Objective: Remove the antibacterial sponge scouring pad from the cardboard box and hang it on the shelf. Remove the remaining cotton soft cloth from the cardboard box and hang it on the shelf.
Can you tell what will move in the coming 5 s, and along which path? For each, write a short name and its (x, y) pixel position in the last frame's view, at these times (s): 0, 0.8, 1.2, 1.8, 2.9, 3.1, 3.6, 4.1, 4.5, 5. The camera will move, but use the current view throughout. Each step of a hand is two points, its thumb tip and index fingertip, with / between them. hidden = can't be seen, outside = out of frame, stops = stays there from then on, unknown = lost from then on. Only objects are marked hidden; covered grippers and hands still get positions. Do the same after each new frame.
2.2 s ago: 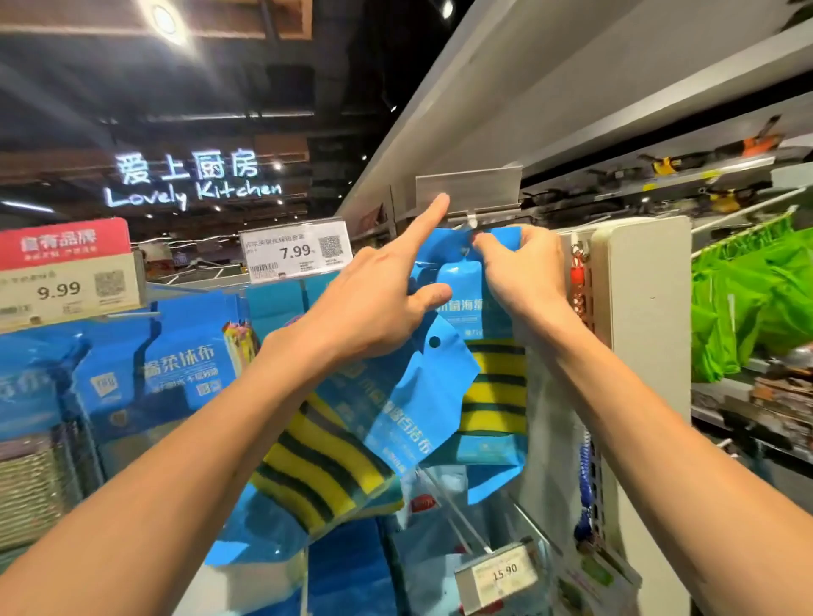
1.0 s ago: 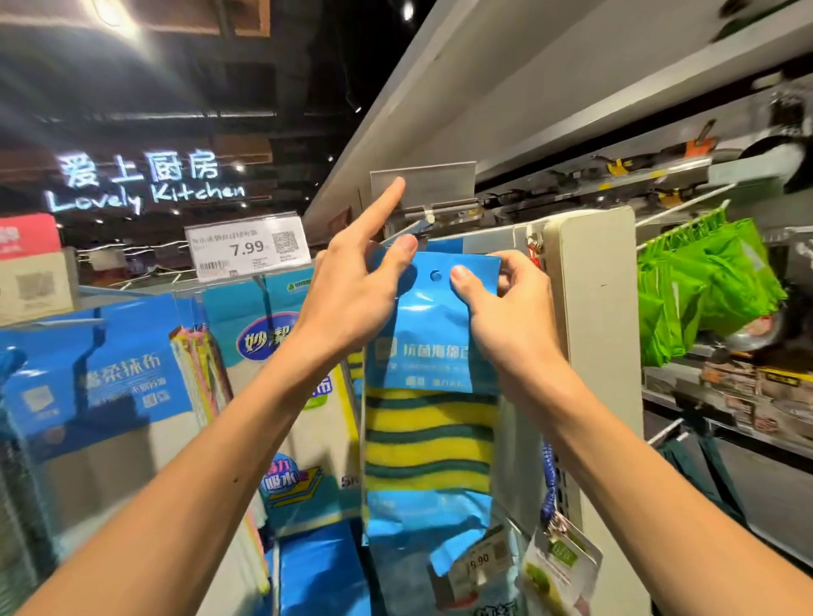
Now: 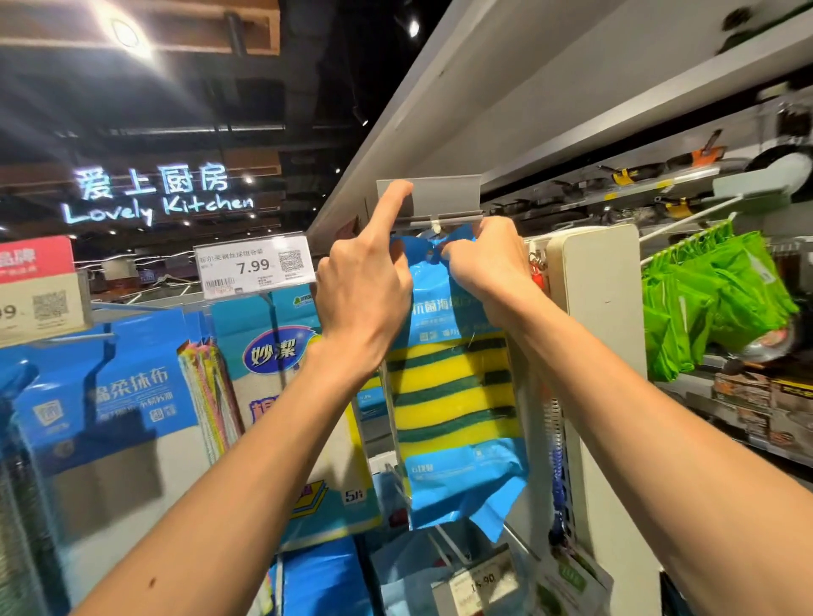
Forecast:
blue pack of yellow-green sponge scouring pads: (453, 378) (404, 361) (391, 350) (393, 356) stops
blank clear price tag holder: (429, 198) (433, 247) stops
left hand: (394, 241)/(400, 166) (376, 325)/(368, 305) (363, 319)/(361, 303) outside unknown
right hand: (449, 240)/(463, 236) (400, 346)/(418, 316) (391, 347)/(405, 315) outside unknown

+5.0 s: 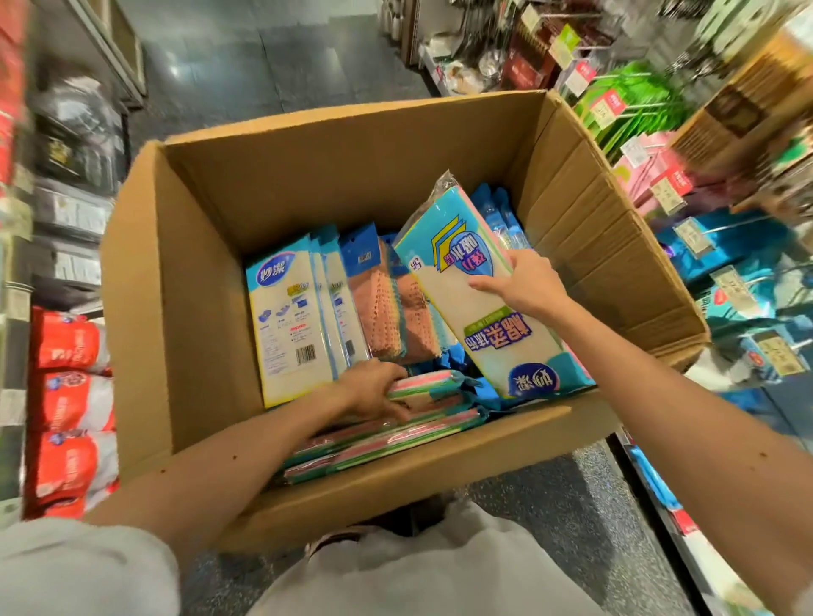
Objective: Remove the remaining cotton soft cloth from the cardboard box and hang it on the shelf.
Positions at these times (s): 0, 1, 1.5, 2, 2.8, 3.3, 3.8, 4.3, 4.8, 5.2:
teal and white cotton soft cloth pack: (489, 302) outside hidden hidden hidden hidden hidden hidden hidden hidden
teal and white cotton soft cloth pack: (394, 400) outside hidden hidden hidden hidden hidden hidden hidden hidden
left hand: (413, 414)/(403, 389) outside unknown

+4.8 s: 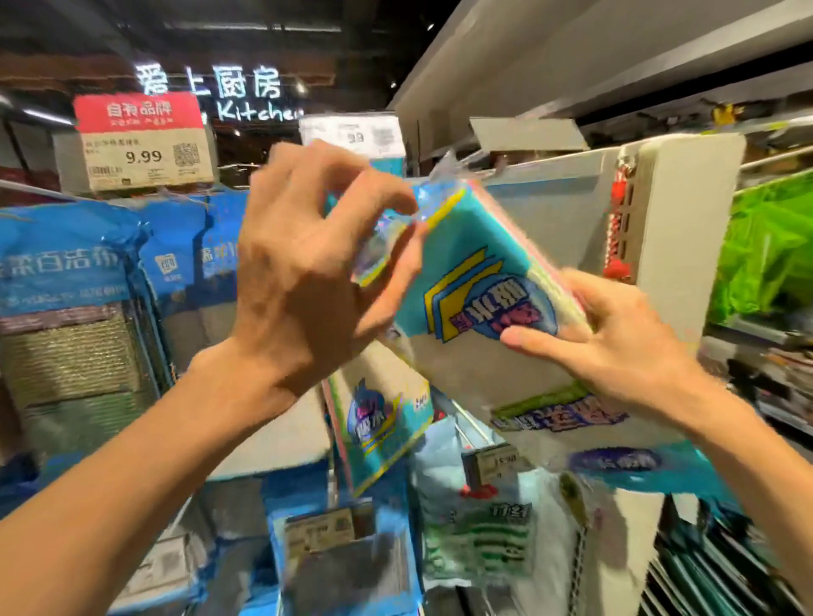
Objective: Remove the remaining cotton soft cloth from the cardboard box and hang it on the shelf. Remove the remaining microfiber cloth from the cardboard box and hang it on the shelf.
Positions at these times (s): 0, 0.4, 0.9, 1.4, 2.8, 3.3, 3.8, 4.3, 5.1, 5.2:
teal and white cotton soft cloth pack: (521, 349) (443, 429) (365, 367) (392, 421) (378, 348) (379, 318) (361, 301) (351, 305) stops
price tag holder with white 7.99 label: (353, 136) (353, 136) (353, 136) (353, 136) (346, 91) (355, 142) (355, 142) (355, 142) hidden hidden
left hand: (416, 213)/(397, 200) (431, 401)/(406, 320) (282, 360)/(271, 371) (395, 288)/(385, 244) (315, 181)/(291, 88) (323, 282)/(308, 238) (338, 263)/(316, 233) (252, 407)/(223, 407) unknown
right hand: (509, 333)/(529, 315) (384, 422)/(413, 366) (460, 264)/(525, 211) (349, 312)/(380, 294) (383, 170)/(396, 185) (391, 264)/(414, 217) (372, 274)/(398, 232) (306, 472)/(351, 425) unknown

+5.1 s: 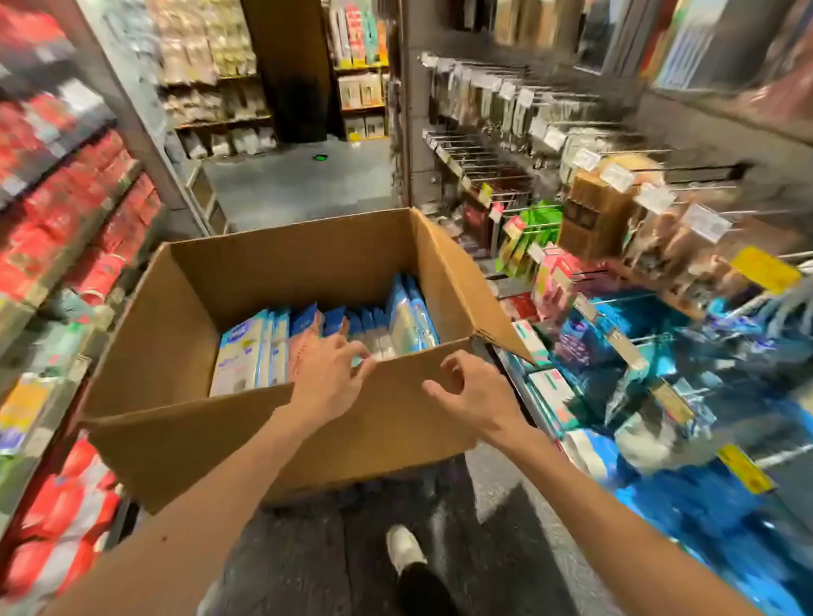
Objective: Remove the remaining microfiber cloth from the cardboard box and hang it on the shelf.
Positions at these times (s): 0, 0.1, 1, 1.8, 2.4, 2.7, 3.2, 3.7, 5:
multicolored microfiber cloth pack with blue header: (304, 340) (304, 340) (305, 337) (263, 303) (123, 294) (132, 297) (396, 385) outside outside
multicolored microfiber cloth pack with blue header: (334, 325) (334, 325) (335, 349) (303, 297) (172, 318) (204, 314) (503, 455) outside outside
left hand: (373, 362)/(367, 366) (343, 351)/(341, 359) (321, 339)/(299, 332) (271, 299)/(265, 283) (167, 291)/(172, 281) (191, 280)/(201, 263) (493, 279)/(536, 314) outside outside
right hand: (422, 382)/(441, 370) (388, 349)/(402, 342) (324, 334)/(338, 339) (281, 280)/(290, 288) (182, 275)/(180, 304) (208, 243)/(294, 249) (591, 320)/(596, 316) unknown

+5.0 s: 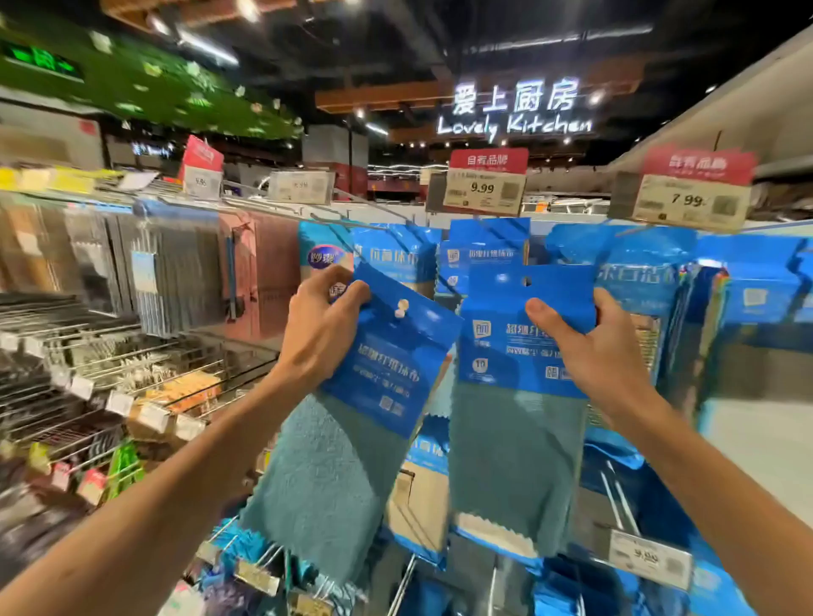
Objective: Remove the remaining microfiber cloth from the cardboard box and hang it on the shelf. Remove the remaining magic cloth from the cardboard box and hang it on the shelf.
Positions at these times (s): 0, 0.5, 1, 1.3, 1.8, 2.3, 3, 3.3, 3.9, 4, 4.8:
multicolored microfiber cloth pack with blue header: (356, 425) (365, 349) (369, 301) (365, 305) (366, 308) (416, 328) (438, 326) (443, 326) (448, 322) (448, 322) hidden
multicolored microfiber cloth pack with blue header: (521, 406) (491, 353) (463, 319) (462, 328) (478, 353) (478, 353) (478, 353) (478, 353) (478, 353) (478, 353) hidden
price tag holder with red-topped 9.99 label: (483, 182) (483, 182) (478, 157) (478, 159) (480, 159) (486, 158) (483, 171) (486, 181) (486, 181) (486, 181) hidden
left hand: (365, 288)/(365, 299) (431, 243)/(441, 223) (434, 214)/(448, 152) (435, 215)/(448, 147) (435, 208)/(442, 142) (438, 205)/(440, 144) (447, 237)/(424, 177) (452, 272)/(435, 225) (426, 315)/(417, 293) (394, 358)/(382, 349) unknown
right hand: (533, 301)/(546, 297) (502, 268)/(525, 256) (479, 235)/(502, 226) (472, 226)/(492, 225) (508, 240)/(517, 256) (491, 232)/(487, 230) (499, 231)/(534, 230) (486, 274)/(520, 259) (495, 339)/(520, 324) (473, 390)/(498, 377) outside

